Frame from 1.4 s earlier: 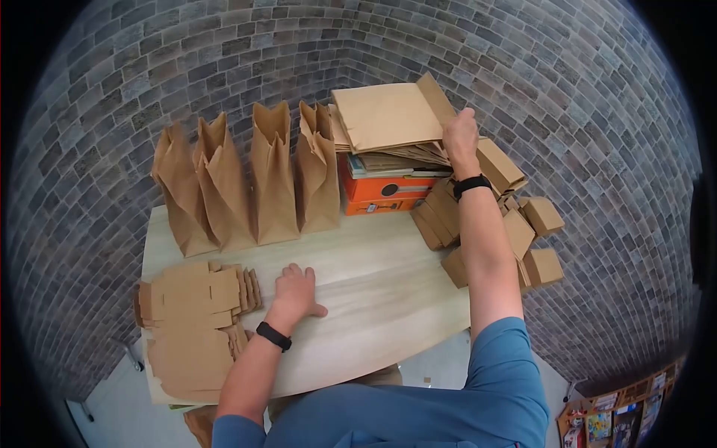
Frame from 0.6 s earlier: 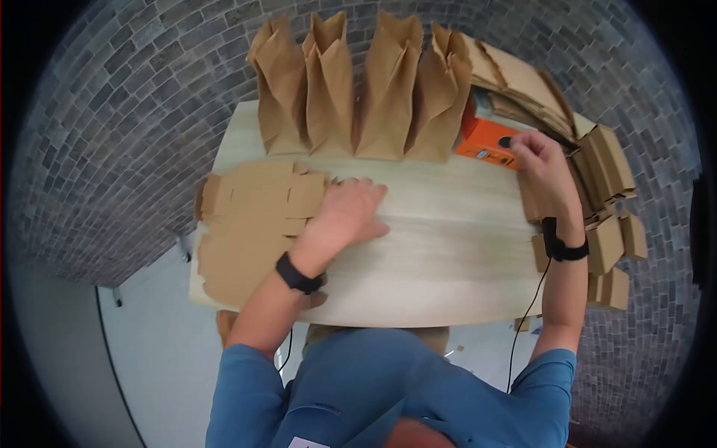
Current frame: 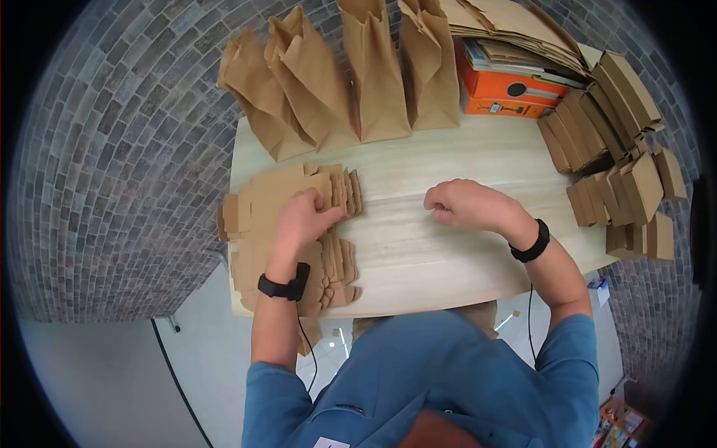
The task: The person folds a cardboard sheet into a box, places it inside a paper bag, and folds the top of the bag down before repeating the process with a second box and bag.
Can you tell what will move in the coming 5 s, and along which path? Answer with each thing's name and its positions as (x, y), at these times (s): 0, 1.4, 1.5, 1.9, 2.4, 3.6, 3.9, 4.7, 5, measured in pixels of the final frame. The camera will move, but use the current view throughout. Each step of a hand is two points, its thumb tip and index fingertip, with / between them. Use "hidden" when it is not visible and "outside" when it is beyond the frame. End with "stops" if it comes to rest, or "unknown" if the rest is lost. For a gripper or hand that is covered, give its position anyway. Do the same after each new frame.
brown cardboard box blank: (278, 224) (426, 219) (432, 219) (449, 217) (437, 213) (448, 215) (450, 220) (454, 231) (455, 230)
left hand: (339, 212)/(318, 211) (335, 172)/(365, 175) (350, 179)/(373, 177) (403, 196)/(397, 175) (386, 171)/(392, 162) (398, 183)/(399, 172) (405, 189)/(406, 177) (415, 199)/(417, 187) (417, 197)/(420, 185)
right hand: (439, 215)/(435, 206) (482, 176)/(465, 162) (486, 175)/(471, 162) (490, 180)/(482, 165) (489, 175)/(480, 157) (487, 205)/(488, 182) (484, 221)/(482, 194) (484, 219)/(492, 182) (480, 212)/(506, 166)

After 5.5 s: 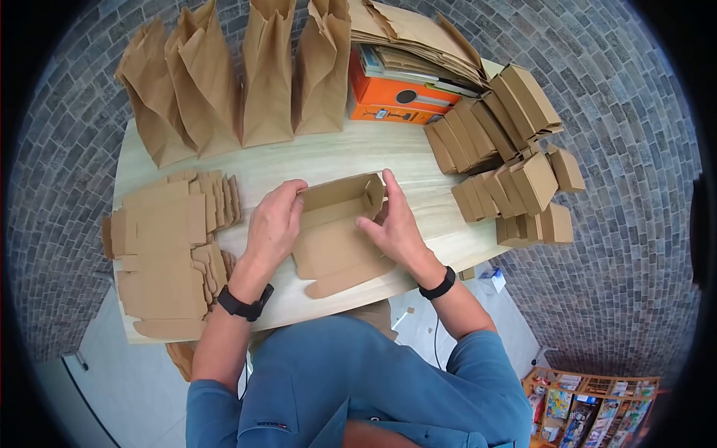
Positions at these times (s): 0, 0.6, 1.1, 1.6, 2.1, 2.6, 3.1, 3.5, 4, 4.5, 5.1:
left hand: (299, 200)/(301, 186) (304, 203)/(309, 190) (302, 205)/(307, 179) (295, 202)/(309, 182) (305, 205)/(305, 194) (301, 187)/(304, 191) (303, 186)/(303, 169) (305, 188)/(304, 188) (308, 175)/(305, 184) (306, 199)/(294, 187) (309, 192)/(303, 187)
right hand: (363, 222)/(389, 170) (371, 204)/(392, 164) (378, 194)/(380, 170) (381, 194)/(378, 167) (375, 194)/(376, 165) (380, 189)/(373, 167) (381, 185)/(374, 168) (381, 185)/(375, 175) (386, 180)/(383, 162) (378, 188)/(375, 168) (379, 186)/(378, 173)

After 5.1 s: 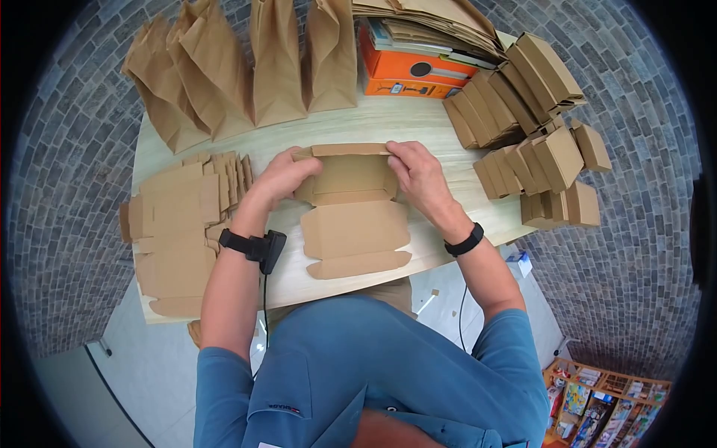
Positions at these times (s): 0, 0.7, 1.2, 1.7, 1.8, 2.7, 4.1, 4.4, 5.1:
left hand: (321, 167)/(316, 163) (331, 176)/(321, 169) (327, 183)/(321, 164) (316, 174)/(305, 151) (306, 168)/(305, 154) (320, 191)/(329, 175) (328, 169)/(321, 164) (320, 172)/(315, 168) (322, 191)/(320, 168)
right hand: (394, 159)/(392, 146) (404, 161)/(402, 153) (405, 162)/(404, 153) (401, 162)/(400, 155) (403, 162)/(401, 154) (404, 164)/(403, 159) (395, 163)/(391, 154) (394, 163)/(388, 160) (400, 169)/(396, 175)

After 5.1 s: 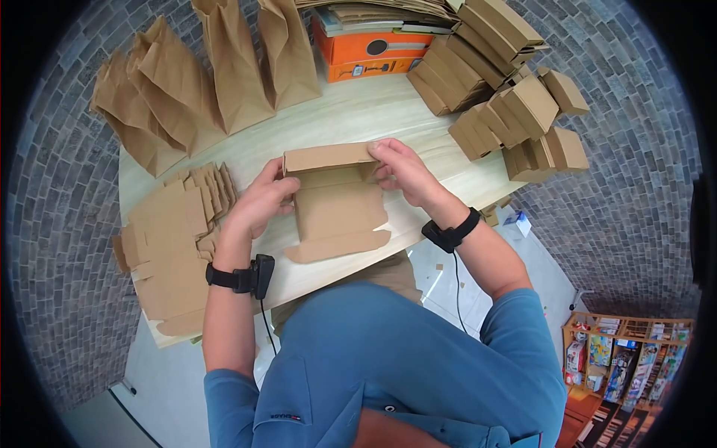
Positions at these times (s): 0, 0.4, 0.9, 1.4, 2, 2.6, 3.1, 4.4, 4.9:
brown cardboard box blank: (335, 197) (331, 196) (330, 198) (334, 207) (336, 205) (338, 190) (336, 184) (325, 183) (327, 181)
left hand: (299, 181)/(294, 161) (293, 188)/(296, 158) (283, 166)/(290, 156) (305, 208)/(300, 179) (312, 238)/(302, 185) (318, 239)/(298, 176) (323, 217)/(290, 180) (320, 200)/(309, 156) (322, 200)/(312, 154)
right hand: (372, 145)/(370, 152) (372, 145)/(369, 149) (372, 146)/(368, 151) (374, 176)/(366, 158) (379, 210)/(369, 179) (373, 200)/(372, 170) (361, 189)/(370, 142) (361, 183)/(359, 172) (355, 188)/(357, 174)

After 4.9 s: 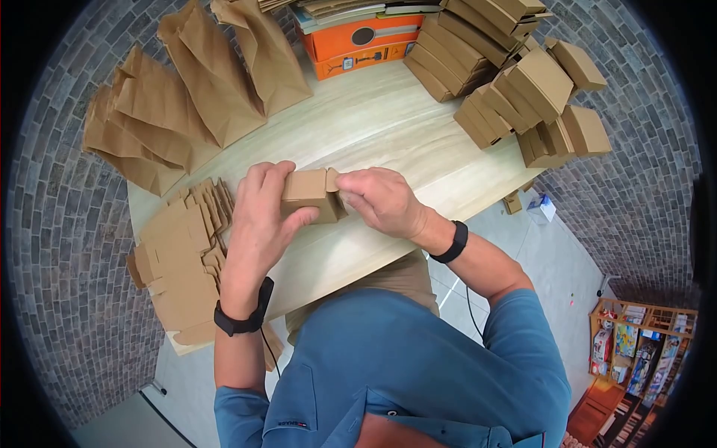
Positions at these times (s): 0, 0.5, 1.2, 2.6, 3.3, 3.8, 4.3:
brown cardboard box blank: (310, 194) (309, 197) (298, 209) (317, 217) (315, 220) (325, 205) (337, 192)
left hand: (309, 213)/(290, 168) (324, 224)/(298, 172) (264, 146)/(281, 163) (305, 246)/(320, 188) (305, 247)/(321, 192) (323, 233)/(333, 186) (309, 195)/(319, 196)
right hand: (343, 197)/(341, 183) (334, 187)/(323, 178) (356, 235)/(331, 201) (354, 200)/(352, 203) (344, 211)/(336, 210) (337, 200)/(333, 186) (368, 166)/(369, 141)

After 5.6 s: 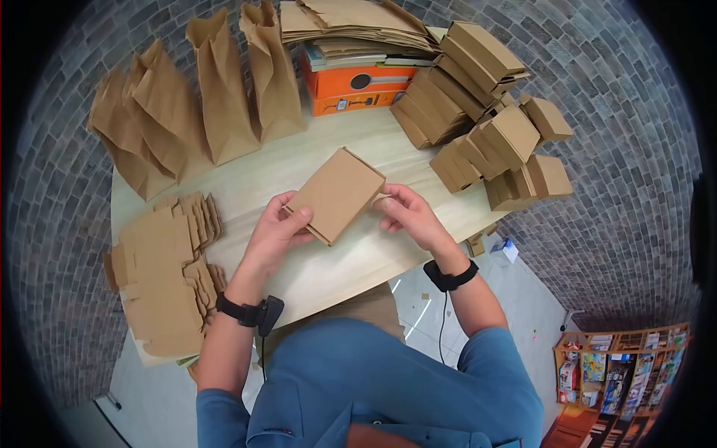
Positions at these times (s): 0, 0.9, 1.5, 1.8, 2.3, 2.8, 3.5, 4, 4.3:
brown cardboard box blank: (335, 195) (392, 155) stops
brown cardboard box blank: (158, 278) (158, 278) (158, 278) (154, 277) (219, 243) (284, 231) (296, 228) (292, 232) (287, 233)
left hand: (309, 206)/(299, 195) (383, 213)/(377, 183) (171, 235)/(162, 239) (201, 245)/(195, 245) (231, 236)/(213, 216) (237, 206)/(240, 191) (269, 197)/(257, 186) (260, 188)/(264, 178) (260, 191)/(267, 182)
right hand: (383, 205)/(378, 192) (413, 186)/(420, 160) (375, 212)/(372, 188) (272, 236)/(272, 209) (286, 202)/(274, 194) (349, 176)/(334, 169) (339, 177)/(329, 155) (330, 188)/(318, 173) (330, 191)/(324, 178)

